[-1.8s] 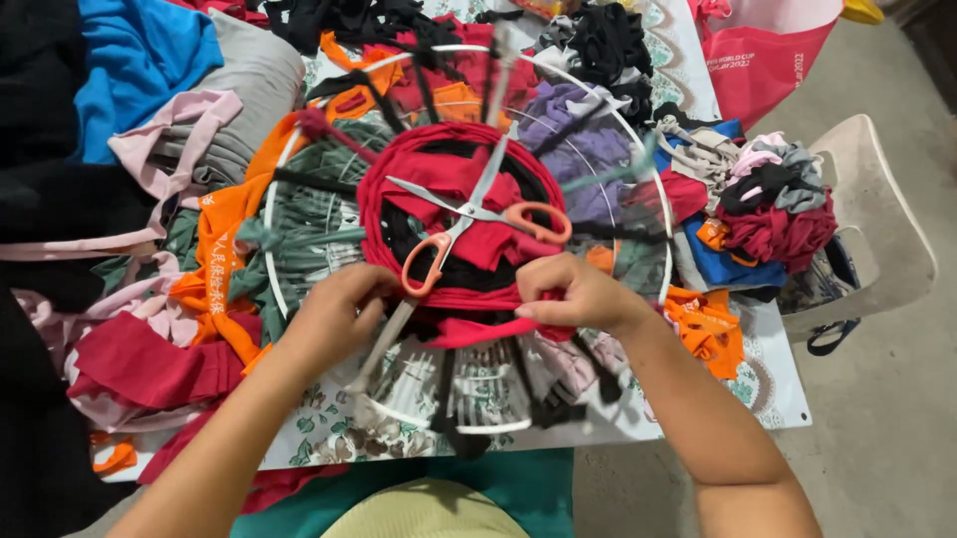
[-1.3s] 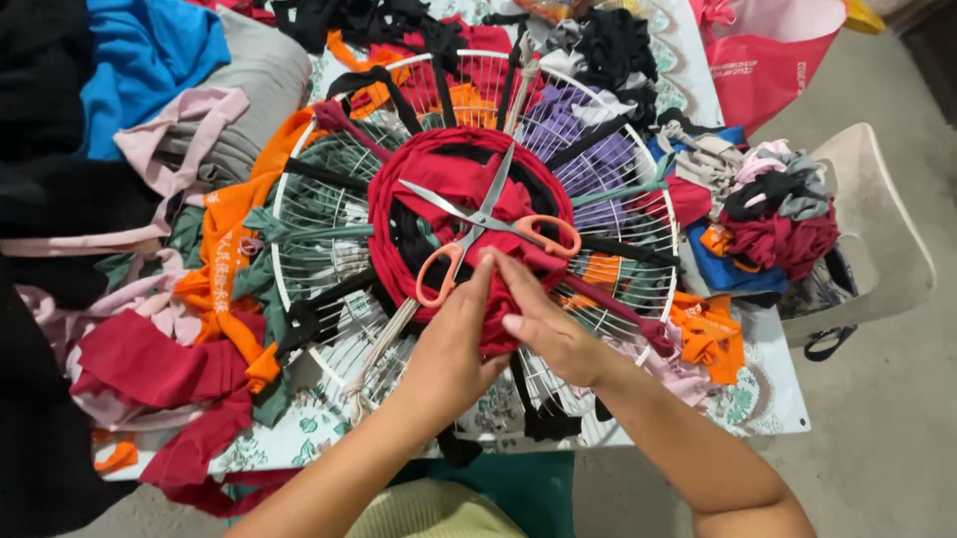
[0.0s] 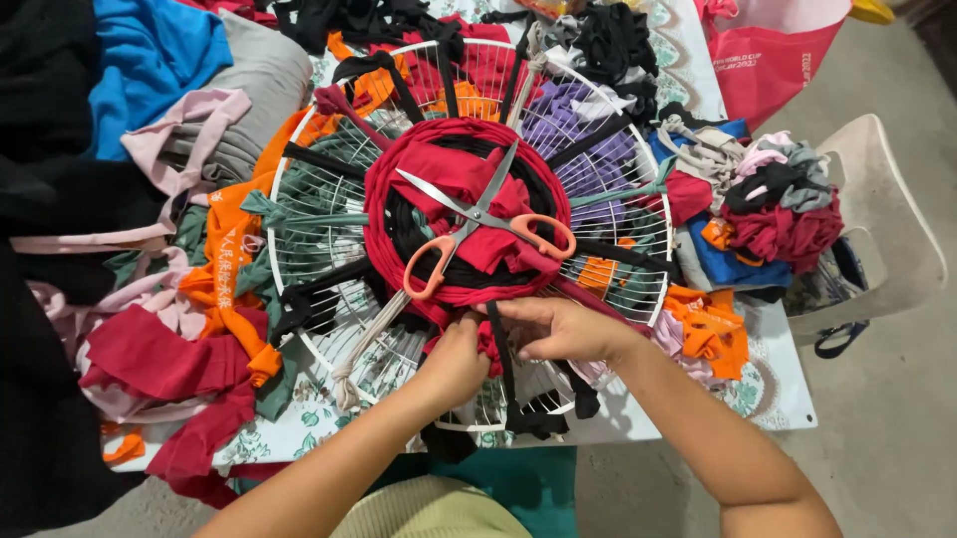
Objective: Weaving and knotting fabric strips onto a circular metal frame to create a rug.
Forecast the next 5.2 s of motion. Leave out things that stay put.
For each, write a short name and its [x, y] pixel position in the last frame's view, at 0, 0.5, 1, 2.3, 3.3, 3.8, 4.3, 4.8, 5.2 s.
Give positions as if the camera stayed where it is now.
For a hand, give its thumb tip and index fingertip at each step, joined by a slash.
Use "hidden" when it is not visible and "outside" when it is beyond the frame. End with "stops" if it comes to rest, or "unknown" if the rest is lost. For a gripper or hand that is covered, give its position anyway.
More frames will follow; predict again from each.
round white wire frame with woven rug: [468, 227] [463, 226] [465, 221] [450, 203] [440, 195] [440, 195] [463, 207] stops
long red fabric strip: [487, 344] [510, 331] [554, 271] [508, 310] [458, 324] [464, 311] [588, 274] [515, 309] [507, 324]
left hand: [480, 352]/[482, 324] [496, 335]/[481, 306] [481, 365]/[487, 349] [492, 329]/[503, 293] [451, 323]/[448, 302] [454, 317]/[449, 279] [410, 297]/[417, 278] [511, 337]/[510, 252] [490, 350]/[507, 305]
right hand: [519, 363]/[488, 309] [513, 339]/[491, 317] [555, 278]/[552, 253] [532, 287]/[506, 262] [468, 353]/[460, 279] [510, 310]/[475, 285] [606, 232]/[582, 254] [503, 300]/[486, 261] [522, 314]/[511, 308]

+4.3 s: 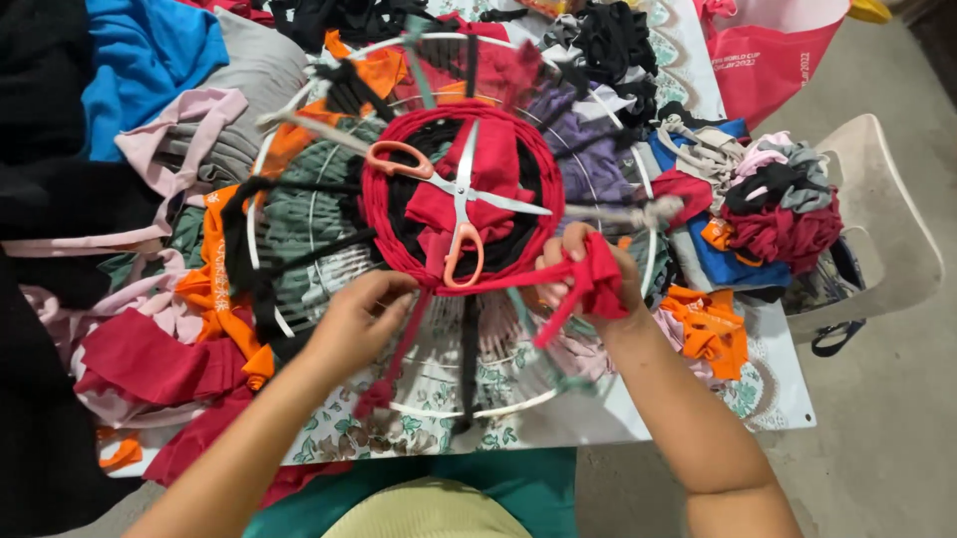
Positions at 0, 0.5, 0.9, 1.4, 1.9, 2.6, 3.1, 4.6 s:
round white wire frame with woven rug: [461, 212] [456, 218] [456, 218] [460, 217] [458, 218] [435, 204] [439, 198] [469, 191]
long red fabric strip: [586, 278] [514, 313] [506, 328] [512, 337] [521, 320] [544, 282] [552, 247] [473, 328]
left hand: [409, 302]/[416, 284] [510, 341]/[508, 257] [489, 354]/[506, 310] [492, 328]/[498, 323] [484, 361]/[487, 319] [465, 310]/[468, 254] [505, 311]/[502, 236] [455, 308]/[452, 302]
right hand: [603, 235]/[580, 258] [501, 305]/[484, 266] [521, 317]/[509, 311] [519, 349]/[494, 305] [546, 331]/[517, 300] [524, 304]/[517, 273] [616, 213]/[621, 208] [493, 284]/[499, 269]

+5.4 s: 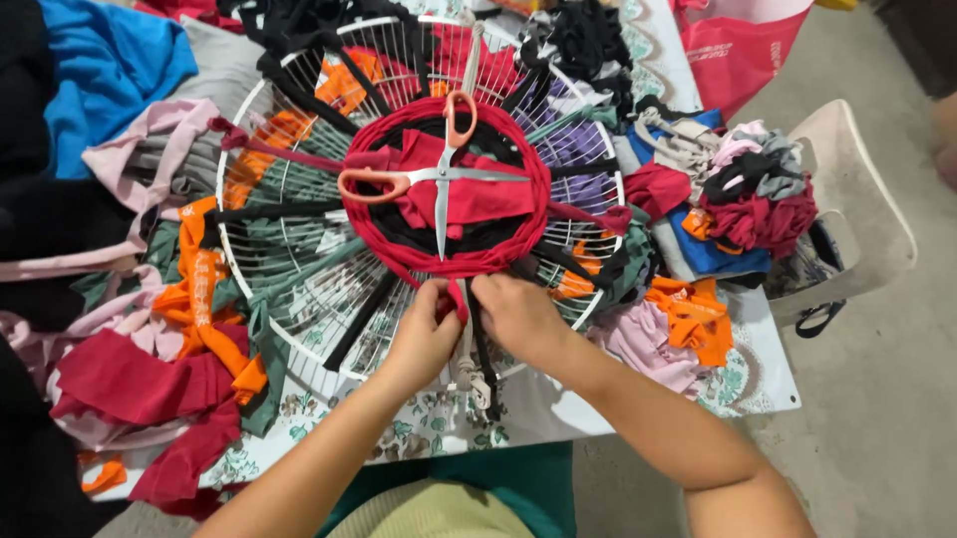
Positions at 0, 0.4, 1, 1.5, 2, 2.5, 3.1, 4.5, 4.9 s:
round white wire frame with woven rug: [438, 194] [443, 197] [463, 223] [452, 215] [452, 215] [439, 202] [441, 188] stops
long red fabric strip: [453, 302] [547, 267] [535, 308] [512, 287] [511, 341] [465, 341] [434, 316] [514, 261] [471, 295]
left hand: [461, 320]/[459, 290] [466, 353]/[456, 337] [413, 321]/[405, 309] [508, 332]/[492, 248] [508, 353]/[515, 317] [436, 344]/[457, 325] [420, 317]/[422, 311] [423, 308]/[424, 311] [410, 313]/[403, 325]
right hand: [485, 315]/[480, 297] [557, 253]/[545, 215] [552, 292]/[521, 280] [528, 278]/[510, 259] [532, 307]/[507, 282] [511, 316]/[507, 281] [460, 303]/[459, 291] [513, 263]/[497, 253] [478, 313]/[484, 294]

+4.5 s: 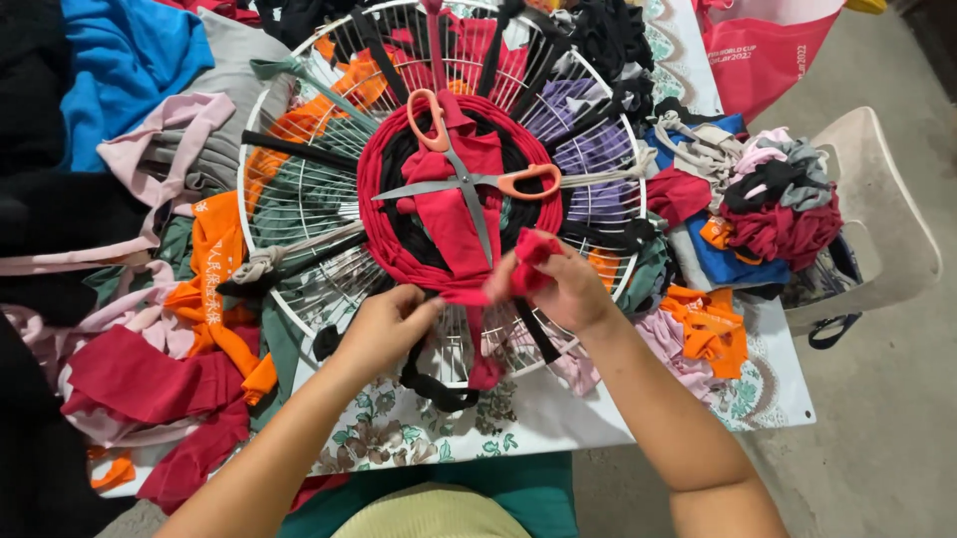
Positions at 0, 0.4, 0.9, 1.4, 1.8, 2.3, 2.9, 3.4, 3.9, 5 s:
round white wire frame with woven rug: [453, 194] [451, 193] [445, 195] [445, 193] [445, 200] [446, 192] [444, 193] [438, 196] [436, 193] [434, 180]
long red fabric strip: [526, 266] [480, 299] [495, 318] [479, 296] [470, 315] [424, 299] [430, 303] [486, 318] [504, 301] [536, 250]
left hand: [432, 310]/[432, 313] [418, 315]/[410, 326] [387, 301]/[379, 287] [480, 328]/[485, 267] [458, 333]/[467, 301] [453, 324]/[457, 302] [469, 337]/[474, 302] [470, 332]/[463, 290] [470, 345]/[469, 307] [490, 311]/[484, 235]
right hand: [525, 268]/[510, 258] [487, 316]/[494, 298] [501, 337]/[503, 319] [484, 336]/[465, 287] [496, 318]/[491, 317] [468, 338]/[470, 295] [492, 332]/[475, 303] [478, 343]/[473, 312] [502, 273]/[495, 272] [560, 218]/[568, 202]

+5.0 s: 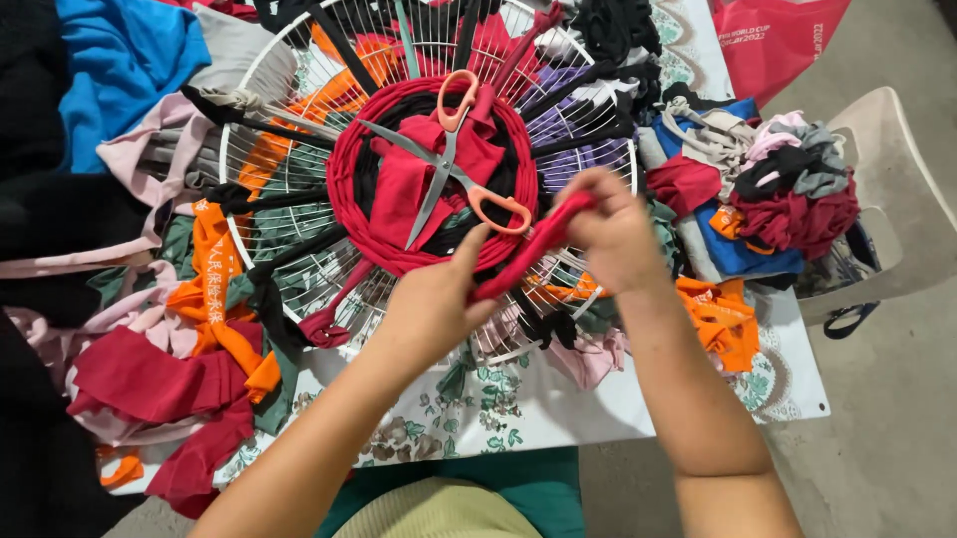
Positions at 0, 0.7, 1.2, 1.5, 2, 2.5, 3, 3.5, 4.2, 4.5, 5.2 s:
long red fabric strip: [538, 247] [514, 300] [532, 333] [527, 336] [513, 337] [489, 316] [541, 262] [546, 246] [512, 213] [550, 268] [473, 325]
left hand: [492, 308]/[486, 232] [527, 335]/[518, 328] [514, 339]/[516, 330] [513, 353]/[517, 331] [511, 351]/[503, 320] [447, 330]/[450, 319] [391, 307]/[389, 301] [501, 292]/[509, 248] [501, 252]/[518, 231] [519, 287]/[536, 253] [460, 283]/[465, 280]
right hand: [563, 214]/[571, 197] [545, 293]/[510, 265] [517, 287]/[498, 278] [514, 286]/[501, 283] [509, 261]/[504, 269] [500, 303]/[489, 283] [590, 192]/[575, 188] [562, 204]/[555, 190] [527, 219]/[518, 187] [518, 236]/[509, 236] [509, 281]/[468, 247]

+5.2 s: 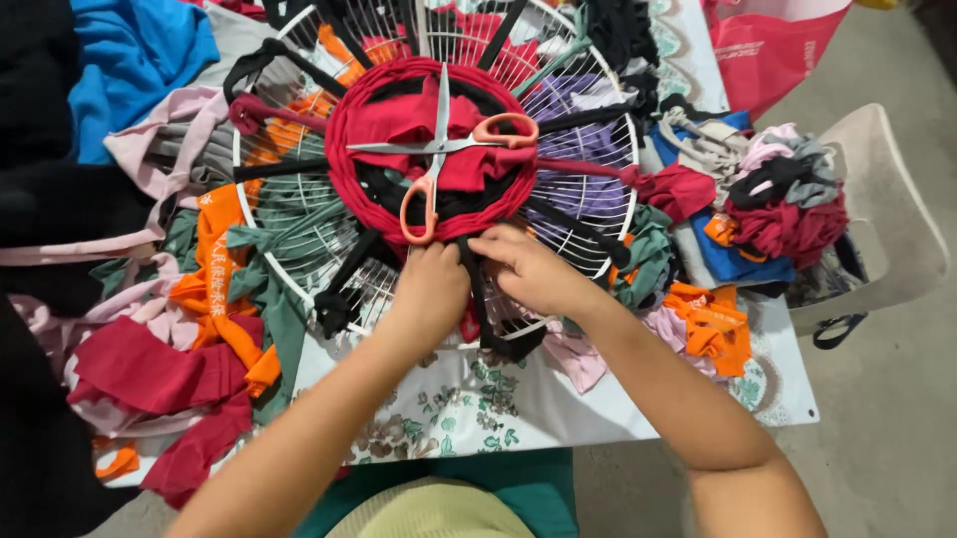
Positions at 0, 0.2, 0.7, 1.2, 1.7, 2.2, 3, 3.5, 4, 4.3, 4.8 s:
long red fabric strip: [468, 321] [443, 261] [471, 301] [477, 304] [471, 285] [520, 263] [507, 276] [508, 327] [478, 311] [486, 272] [489, 293]
left hand: [456, 279]/[460, 277] [472, 299]/[472, 278] [472, 308]/[469, 295] [470, 323]/[466, 315] [447, 298]/[445, 285] [374, 260]/[379, 243] [495, 289]/[511, 262] [495, 316]/[498, 312] [459, 327]/[491, 308] [465, 328]/[456, 323] [396, 321]/[373, 317]
right hand: [504, 276]/[463, 243] [491, 298]/[459, 247] [478, 267]/[453, 253] [471, 271]/[454, 260] [474, 308]/[470, 300] [522, 240]/[514, 247] [525, 240]/[512, 227] [499, 277]/[482, 253] [505, 263]/[496, 255] [519, 242]/[510, 245] [522, 277]/[501, 270]

